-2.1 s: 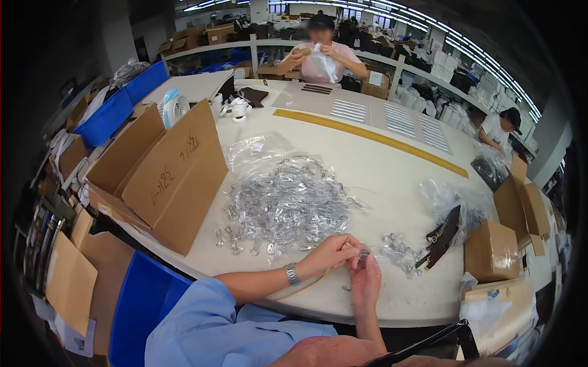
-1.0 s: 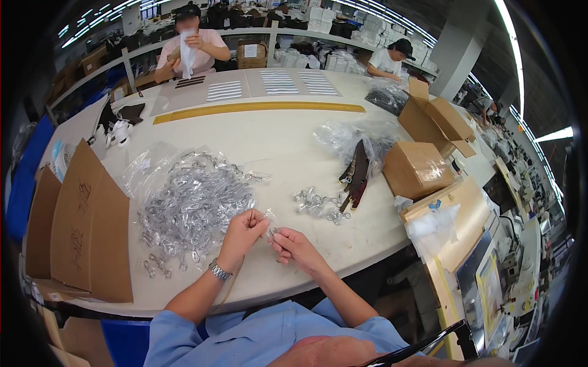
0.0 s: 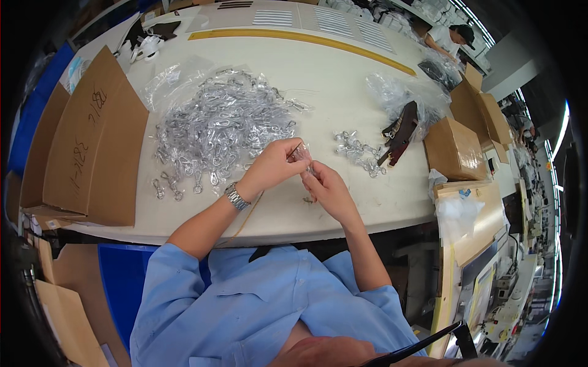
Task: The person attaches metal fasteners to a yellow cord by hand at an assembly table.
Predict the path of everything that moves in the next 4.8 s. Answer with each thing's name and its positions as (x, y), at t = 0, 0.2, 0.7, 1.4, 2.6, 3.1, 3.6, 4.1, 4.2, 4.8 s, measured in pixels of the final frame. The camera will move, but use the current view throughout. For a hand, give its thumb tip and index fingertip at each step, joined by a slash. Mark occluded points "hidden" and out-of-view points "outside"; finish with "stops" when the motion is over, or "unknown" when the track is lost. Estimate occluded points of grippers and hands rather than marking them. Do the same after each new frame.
thin needle tool with yellow cord: (260, 195) (261, 193) (263, 189) (254, 201) (245, 198) (242, 189) (250, 187) (252, 188) (251, 188) (250, 195)
metal snap hook in clear plastic sleeve: (306, 161) (300, 161) (307, 162) (311, 177) hidden hidden hidden hidden hidden hidden
metal snap hook in clear plastic sleeve: hidden hidden hidden hidden (287, 131) (293, 140) (299, 159) (301, 160) (301, 157) (303, 172)
left hand: (307, 161)/(305, 161) (303, 157)/(305, 156) (312, 159)/(310, 162) (305, 175)/(320, 167) (280, 126)/(286, 131) (274, 115)/(279, 117) (296, 150)/(294, 151) (297, 157)/(298, 158) (297, 157)/(296, 159) (302, 160)/(291, 174)
right hand: (301, 178)/(297, 182) (301, 172)/(304, 177) (307, 173)/(308, 178) (315, 171)/(308, 179) (293, 150)/(292, 148) (295, 138)/(295, 139) (302, 154)/(295, 156) (300, 163)/(301, 163) (303, 161)/(304, 166) (306, 170)/(301, 182)

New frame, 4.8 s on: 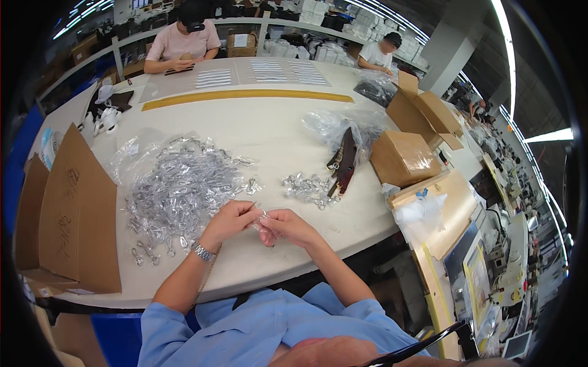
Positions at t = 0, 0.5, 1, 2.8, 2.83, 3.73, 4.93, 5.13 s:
thin needle tool with yellow cord: (219, 250) (218, 267) (219, 266) (238, 236) (238, 236) (230, 238) (224, 246) (223, 252)
metal snap hook in clear plastic sleeve: (261, 220) (271, 226) (276, 207) (265, 205) (265, 205) (267, 208) (258, 218) (267, 225)
left hand: (258, 210)/(251, 224) (266, 217)/(264, 215) (266, 208)/(263, 210) (255, 200)/(257, 203) (254, 200)/(256, 202) (259, 204)/(258, 208) (254, 216)/(263, 211) (262, 225)/(273, 218)
right hand: (263, 218)/(261, 230) (269, 221)/(264, 228) (282, 193)/(270, 195) (283, 196)/(269, 199) (282, 197)/(269, 198) (276, 200)/(264, 202) (263, 225)/(262, 233) (269, 225)/(266, 232)

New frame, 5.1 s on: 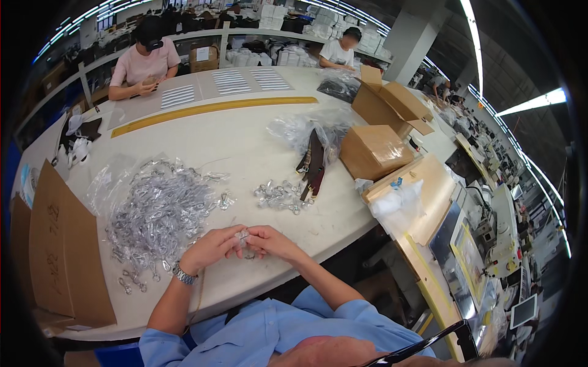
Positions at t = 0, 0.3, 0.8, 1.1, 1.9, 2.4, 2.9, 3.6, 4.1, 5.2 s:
thin needle tool with yellow cord: (204, 272) (205, 285) (200, 277) (199, 273) (202, 283) (202, 280) (208, 275) (218, 259) (224, 263) (220, 260)
metal snap hook in clear plastic sleeve: (243, 238) (241, 236) (279, 189) hidden hidden hidden hidden hidden hidden hidden
metal snap hook in clear plastic sleeve: (223, 201) (223, 201) (223, 201) (218, 203) (235, 227) (240, 222) (238, 219) (241, 221) (243, 218) (238, 222)
left hand: (237, 239)/(247, 230) (240, 240)/(245, 235) (224, 218)/(229, 219) (211, 207)/(218, 210) (235, 226)/(234, 226) (234, 221)/(232, 228) (230, 224)/(237, 220) (238, 225)/(240, 230) (241, 228)/(246, 234) (239, 227)/(239, 234)
right hand: (245, 238)/(243, 245) (241, 240)/(239, 246) (274, 203)/(273, 192) (223, 206)/(225, 198) (241, 221)/(240, 220) (250, 210)/(250, 212) (245, 208)/(244, 208) (245, 210)/(243, 216) (247, 202)/(249, 210) (244, 211)/(237, 212)

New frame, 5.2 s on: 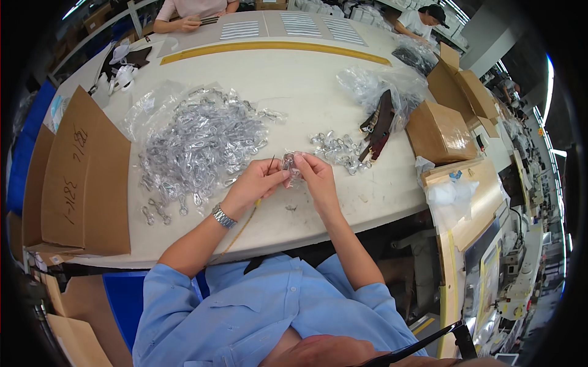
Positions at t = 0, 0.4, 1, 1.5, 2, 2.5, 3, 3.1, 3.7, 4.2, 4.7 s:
thin needle tool with yellow cord: (258, 203) (260, 207) (253, 202) (259, 199) (238, 235) (254, 197) (249, 221) (248, 222) (241, 208) (237, 233) (232, 225)
metal snap hook in clear plastic sleeve: (289, 166) (296, 170) (294, 169) (292, 167) (295, 168) (293, 170) (293, 181) (296, 185) (295, 185) (299, 184) (345, 148)
left hand: (288, 172)/(287, 179) (291, 175)/(293, 182) (287, 176)/(289, 178) (281, 162)/(286, 164) (287, 169)/(283, 172) (285, 165)/(286, 170) (295, 181)/(293, 180) (297, 181)/(295, 181) (286, 185)/(291, 177) (295, 184)/(304, 183) (275, 160)/(281, 162)
right hand: (298, 156)/(290, 155) (310, 150)/(293, 150) (313, 158)/(298, 159) (316, 156)/(300, 158) (306, 160)/(293, 156) (298, 173)/(290, 162) (296, 190)/(291, 187) (299, 189)/(292, 194) (303, 189)/(295, 197) (303, 181)/(295, 186) (335, 163)/(337, 152)

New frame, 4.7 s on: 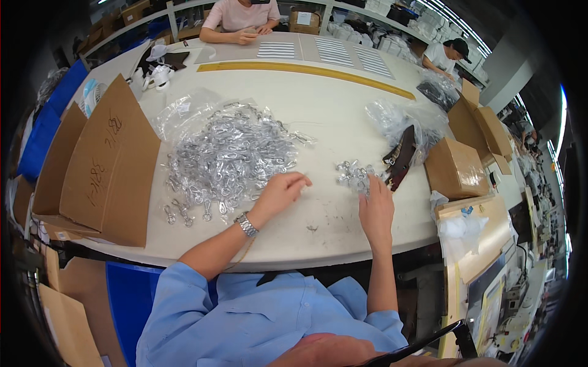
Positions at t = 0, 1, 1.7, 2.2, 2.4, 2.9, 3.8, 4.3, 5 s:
thin needle tool with yellow cord: (254, 239) (251, 229) (251, 234) (270, 209) (263, 221) (265, 226) (258, 235) (252, 241) (273, 232)
metal snap hook in clear plastic sleeve: hidden (293, 170) (310, 194) (313, 199) (313, 201) (318, 190) (316, 204) (314, 212) (323, 192)
left hand: (304, 183)/(309, 185) (284, 158)/(290, 159) (305, 183)/(298, 187) (310, 186)/(304, 191) (313, 190)/(304, 195) (315, 189)/(304, 191) (316, 194)/(311, 194) (315, 200)/(307, 199) (317, 195)/(316, 203)
right hand: (359, 193)/(362, 182) (304, 176)/(303, 173) (307, 196)/(304, 191) (323, 200)/(307, 206) (316, 198)/(309, 203) (314, 198)/(308, 203) (311, 212)/(305, 215) (310, 209)/(302, 209) (331, 181)/(317, 183)

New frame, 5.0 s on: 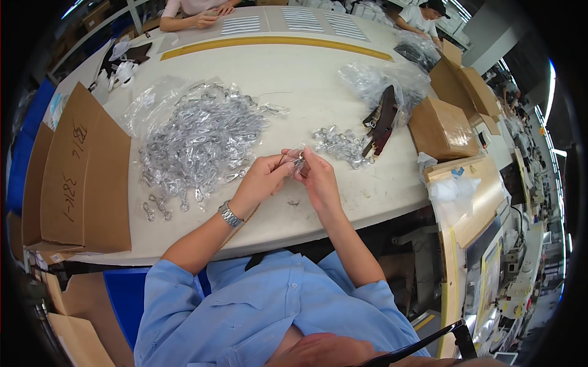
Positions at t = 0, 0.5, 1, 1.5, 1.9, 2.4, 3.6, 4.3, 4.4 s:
thin needle tool with yellow cord: (252, 212) (261, 199) (261, 193) (252, 207) (237, 230) (258, 193) (254, 179) (236, 216) (237, 215)
metal snap hook in clear plastic sleeve: (299, 161) (298, 164) (286, 159) (289, 155) (290, 156) (297, 169) (258, 147) (293, 171) (297, 173)
left hand: (292, 166)/(293, 174) (294, 170)/(298, 172) (287, 158)/(291, 159) (283, 156)/(287, 151) (287, 163)/(288, 147) (287, 157)/(292, 161) (262, 133)/(266, 141) (288, 168)/(299, 169) (291, 171)/(303, 170)
right hand: (306, 149)/(290, 153) (310, 152)/(297, 152) (319, 148)/(306, 147) (315, 149)/(301, 148) (302, 154)/(293, 152) (297, 170)/(292, 155) (187, 91)/(196, 93) (298, 172)/(292, 180) (302, 174)/(295, 181)

